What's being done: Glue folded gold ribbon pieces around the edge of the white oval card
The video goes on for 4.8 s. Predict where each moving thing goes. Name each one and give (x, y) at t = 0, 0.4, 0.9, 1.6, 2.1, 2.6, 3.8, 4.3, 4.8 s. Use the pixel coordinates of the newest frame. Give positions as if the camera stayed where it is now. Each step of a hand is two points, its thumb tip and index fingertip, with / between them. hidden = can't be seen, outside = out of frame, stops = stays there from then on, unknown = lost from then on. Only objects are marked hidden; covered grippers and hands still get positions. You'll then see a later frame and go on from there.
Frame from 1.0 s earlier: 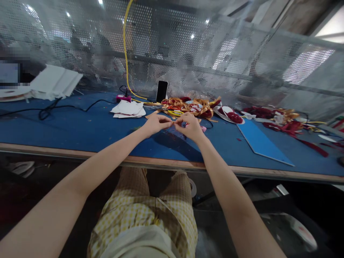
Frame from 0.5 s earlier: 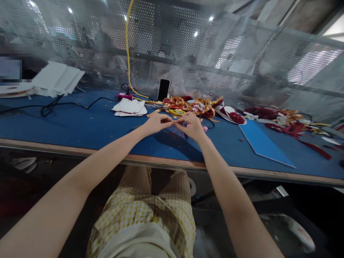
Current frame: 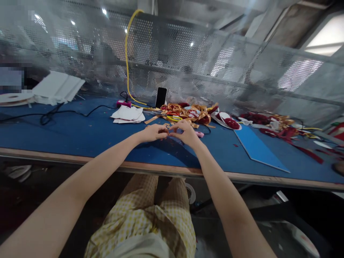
gold ribbon piece: (168, 132) (166, 133) (169, 129) (169, 129) (170, 127) (169, 125) (157, 112) (154, 112) (150, 113)
scissors with red and yellow handles: (171, 118) (171, 118) (171, 118) (171, 118) (171, 118) (171, 118) (171, 118) (172, 106) (172, 92)
left hand: (170, 138)/(171, 135) (169, 139)/(169, 135) (170, 133)/(170, 130) (169, 132)/(169, 130) (168, 130)/(168, 127) unknown
right hand: (169, 134)/(168, 131) (167, 137)/(165, 136) (170, 131)/(168, 130) (170, 132)/(169, 132) (173, 126)/(172, 124) (177, 123)/(178, 118) (176, 118)/(178, 114) unknown

